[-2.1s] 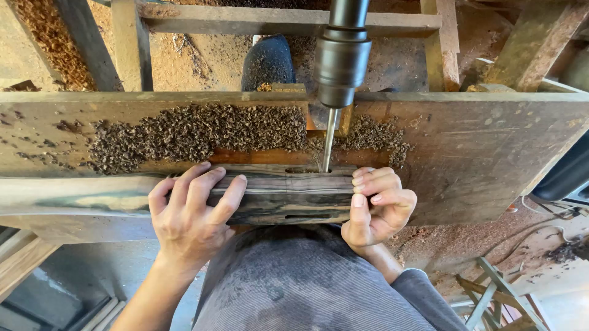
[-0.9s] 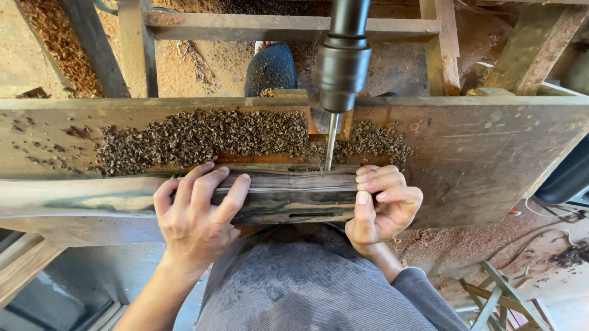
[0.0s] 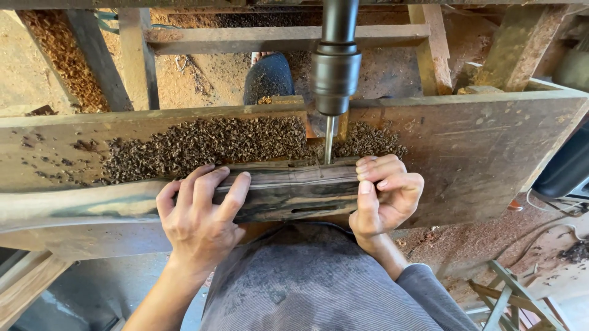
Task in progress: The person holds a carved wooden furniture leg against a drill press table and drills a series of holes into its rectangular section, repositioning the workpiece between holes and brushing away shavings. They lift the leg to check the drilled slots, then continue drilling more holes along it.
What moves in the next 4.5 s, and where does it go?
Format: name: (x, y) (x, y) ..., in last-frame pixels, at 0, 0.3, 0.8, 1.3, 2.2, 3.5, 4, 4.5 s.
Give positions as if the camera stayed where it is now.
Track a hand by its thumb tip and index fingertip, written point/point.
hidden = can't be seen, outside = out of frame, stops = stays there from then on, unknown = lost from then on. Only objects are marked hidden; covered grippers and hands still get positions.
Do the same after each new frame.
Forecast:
right hand: (367, 178)/(387, 183) (369, 175)/(387, 181) (358, 189)/(379, 192) (356, 190)/(378, 192) (360, 179)/(381, 183) (358, 176)/(380, 178) (357, 177)/(380, 179) (359, 185)/(381, 187)

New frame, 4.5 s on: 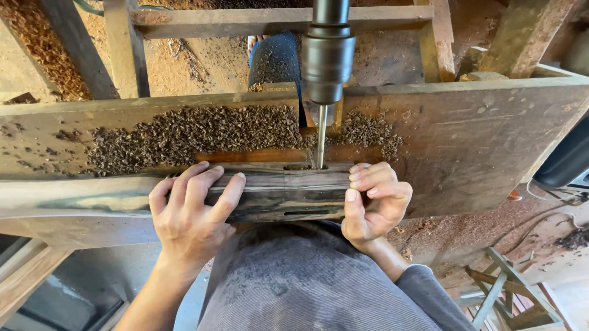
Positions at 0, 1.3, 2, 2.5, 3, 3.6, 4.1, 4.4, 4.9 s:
carved dark-streaked wooden furniture leg: (168, 196) (163, 194) (158, 200) (155, 203) (170, 209) (153, 205) (154, 211) (168, 208) (156, 207)
left hand: (227, 204)/(240, 177) (225, 208)/(238, 178) (223, 206)/(231, 172) (226, 200)/(226, 176) (243, 201)/(256, 179) (237, 202)/(224, 175) (217, 201)/(235, 180) (238, 201)/(255, 178) (237, 200)/(237, 180)
right hand: (354, 187)/(376, 190) (348, 192)/(372, 194) (353, 176)/(376, 179) (348, 188)/(369, 191) (386, 191)/(405, 189) (350, 201)/(365, 197) (365, 205)/(377, 196) (390, 204)/(402, 195) (368, 214)/(375, 203)

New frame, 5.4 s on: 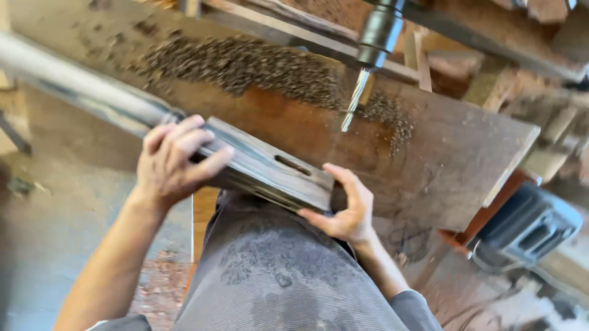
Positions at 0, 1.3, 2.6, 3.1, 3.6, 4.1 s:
carved dark-streaked wooden furniture leg: (152, 118) (75, 188) (48, 229) (42, 226) (39, 226) (57, 225)
left hand: (213, 155)/(230, 152) (112, 203)/(120, 175) (31, 207)/outside (27, 205)/outside (24, 204)/outside (23, 223)/(51, 203)
right hand: (303, 208)/(330, 167) (252, 255)/(247, 199) (243, 215)/(230, 190) (227, 218)/(212, 195) (203, 231)/(185, 206) (149, 287)/(123, 234)

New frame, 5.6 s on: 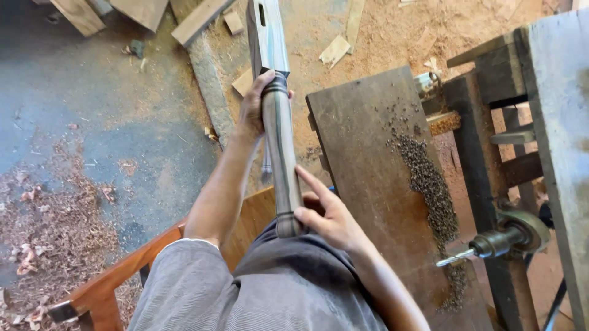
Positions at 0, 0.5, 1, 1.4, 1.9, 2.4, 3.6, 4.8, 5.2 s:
carved dark-streaked wooden furniture leg: (276, 103) (274, 116) (282, 126) (291, 150) (338, 210) (424, 258) (446, 275) (524, 249) (535, 241)
left hand: (268, 70)/(279, 78) (281, 102)/(285, 90) (300, 121)/(269, 79) (294, 138)/(308, 132) (330, 227)/(367, 204) (410, 306)/(423, 278) (417, 293)/(448, 309) (485, 270)/(516, 275) (491, 253)/(514, 257)
right hand: (299, 215)/(299, 170) (302, 224)/(306, 193) (311, 228)/(316, 198) (321, 234)/(327, 205) (413, 272)/(508, 295) outside outside outside outside

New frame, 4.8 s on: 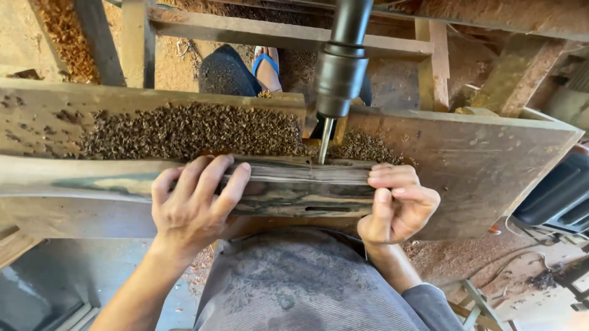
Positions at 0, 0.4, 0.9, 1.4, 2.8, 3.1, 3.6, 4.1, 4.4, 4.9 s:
carved dark-streaked wooden furniture leg: (175, 181) (154, 176) (181, 180) (168, 173) (169, 182) (168, 175) (186, 184) (156, 223) (144, 261) (137, 292)
left hand: (240, 189)/(246, 164) (214, 179)/(218, 160) (248, 181)/(257, 164) (237, 184)/(229, 155) (231, 181)/(240, 161) (216, 174)/(228, 153) (256, 186)/(269, 164) (221, 224)/(233, 218) (234, 275)/(222, 271) (292, 318)/(273, 297)
right hand: (385, 187)/(402, 191) (355, 189)/(373, 191) (398, 192)/(421, 191) (367, 196)/(385, 194) (373, 202)/(392, 197) (362, 195)/(379, 193) (408, 197)/(429, 187) (325, 258)/(365, 228) (304, 289)/(327, 273) (311, 296)/(327, 286)

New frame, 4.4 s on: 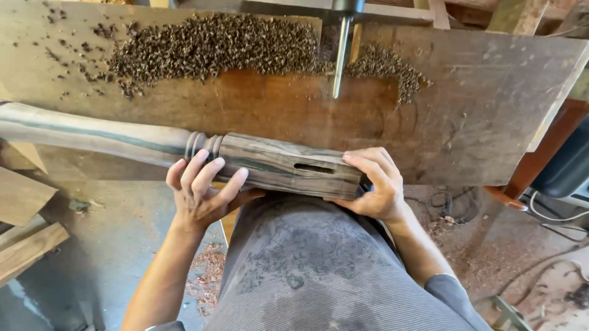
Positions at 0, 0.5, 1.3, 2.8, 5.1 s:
carved dark-streaked wooden furniture leg: (175, 147) (169, 167) (141, 156) (138, 246) hidden
left hand: (255, 190)/(245, 173) (315, 215)/(297, 182) (188, 180)/(163, 132) (168, 243)/(166, 250) unknown
right hand: (325, 192)/(348, 157) (332, 206)/(348, 173) (317, 206)/(334, 156) (257, 238)/(246, 220) outside

